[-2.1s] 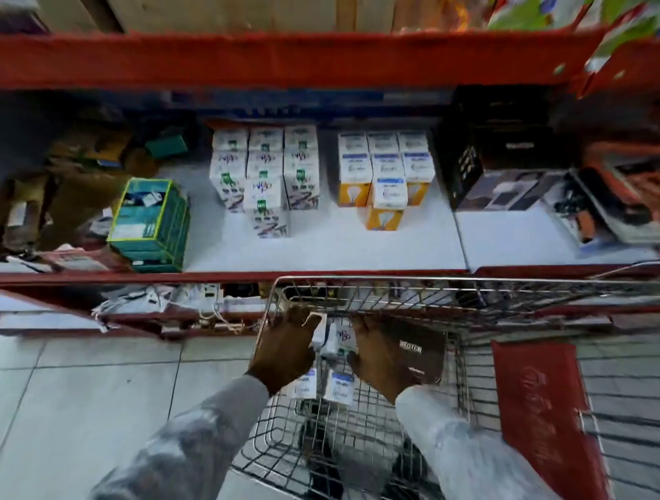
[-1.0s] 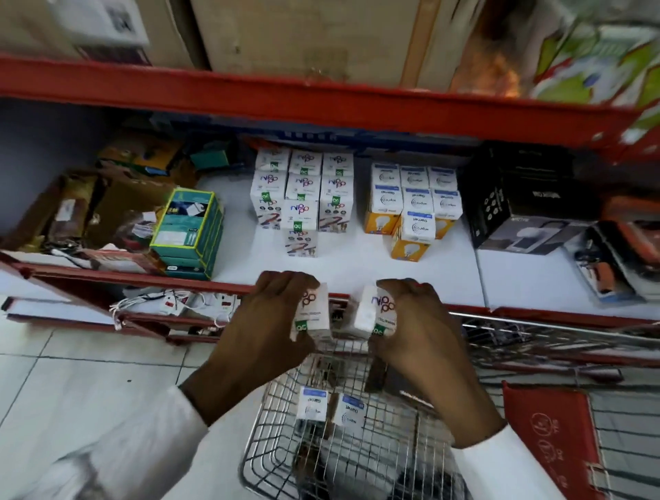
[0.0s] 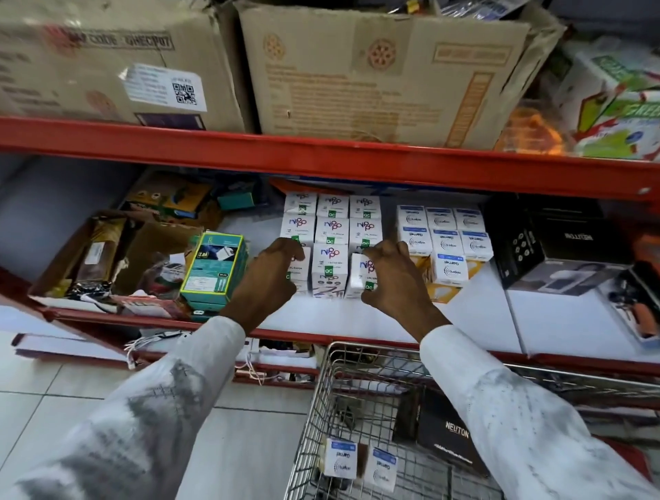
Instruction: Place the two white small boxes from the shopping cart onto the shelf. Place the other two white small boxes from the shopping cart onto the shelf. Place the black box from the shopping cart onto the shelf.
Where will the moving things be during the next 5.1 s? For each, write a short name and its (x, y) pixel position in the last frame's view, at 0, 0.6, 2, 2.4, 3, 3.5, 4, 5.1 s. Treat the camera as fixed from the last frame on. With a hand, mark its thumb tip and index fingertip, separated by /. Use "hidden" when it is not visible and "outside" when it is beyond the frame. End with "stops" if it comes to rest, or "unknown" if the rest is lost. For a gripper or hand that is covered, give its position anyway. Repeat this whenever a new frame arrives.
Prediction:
white and orange Garnet bulb box: (340, 459) (340, 459) (379, 420) (422, 334) (424, 277) (420, 272) stops
white and orange Garnet bulb box: (381, 469) (381, 469) (425, 429) (526, 345) (490, 278) (479, 278) stops
black Neuton box: (443, 430) (443, 430) (443, 430) (443, 430) (443, 430) (443, 430) (443, 430) (486, 443)
left hand: (284, 290)/(300, 262) (292, 296)/(298, 255) (366, 455)/(387, 401) (418, 364)/(425, 306) (422, 294)/(431, 265) (417, 289)/(421, 255) (461, 379)/(454, 326) (479, 430)/(463, 431)
right hand: (363, 299)/(367, 253) (374, 302)/(372, 255) (423, 464)/(423, 411) (522, 377)/(530, 320) (493, 298)/(490, 266) (493, 292)/(485, 260) (508, 369)/(516, 319) (577, 445)/(544, 441)

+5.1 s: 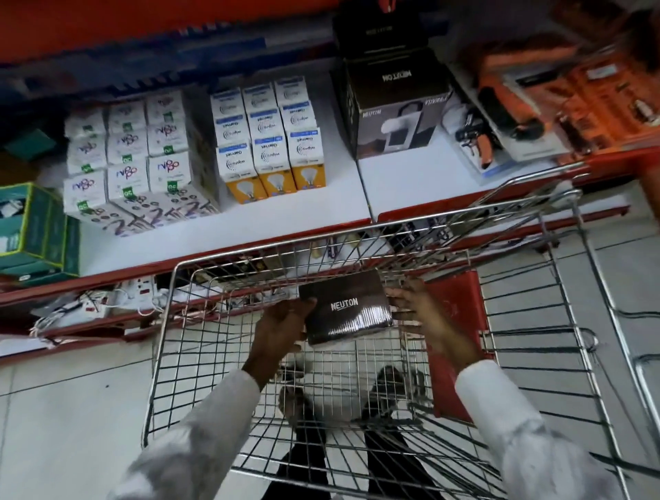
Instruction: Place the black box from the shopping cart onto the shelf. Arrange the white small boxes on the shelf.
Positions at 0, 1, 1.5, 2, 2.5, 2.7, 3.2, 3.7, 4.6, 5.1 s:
black Neuton box: (344, 307) (421, 141) (409, 148) (412, 145) stops
left hand: (312, 299)/(308, 304) (391, 151)/(368, 130) (387, 154)/(368, 150) (390, 154)/(372, 147) (358, 158)/(343, 148) (278, 176)/(274, 175) (234, 165)/(240, 183) (236, 160)/(238, 182) (237, 161)/(241, 184) (237, 162)/(235, 189)
right hand: (404, 284)/(387, 290) (476, 125)/(472, 121) (452, 147)/(453, 129) (459, 145)/(458, 123) (458, 106)/(460, 89) (386, 120)/(383, 110) (307, 142)/(321, 164) (305, 149)/(303, 161) (307, 148)/(304, 153) (303, 142)/(318, 155)

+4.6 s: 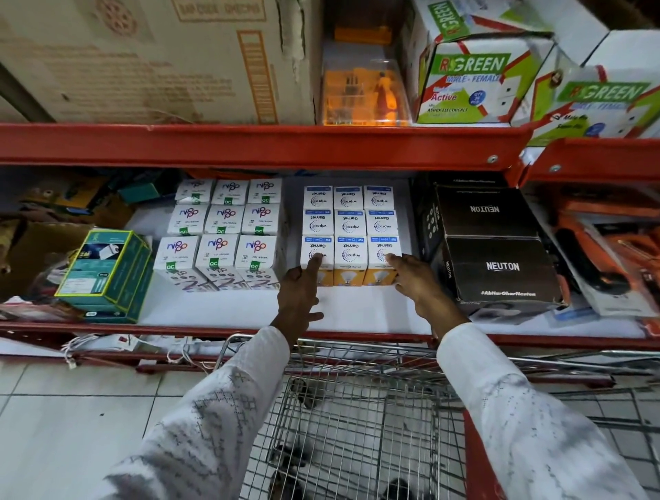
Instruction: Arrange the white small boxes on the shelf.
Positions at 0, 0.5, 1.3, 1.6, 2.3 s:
white Nippo bulb box: (258, 260) (258, 260) (264, 261) (269, 259) (273, 258)
left hand: (319, 253)/(313, 270) (320, 257)/(306, 273) (170, 265)/(151, 272) (172, 261)/(167, 260) (179, 260)/(181, 256)
right hand: (387, 255)/(382, 258) (386, 252)/(394, 261) (259, 262)/(269, 271) (247, 260)/(262, 259) (252, 259)/(268, 256)

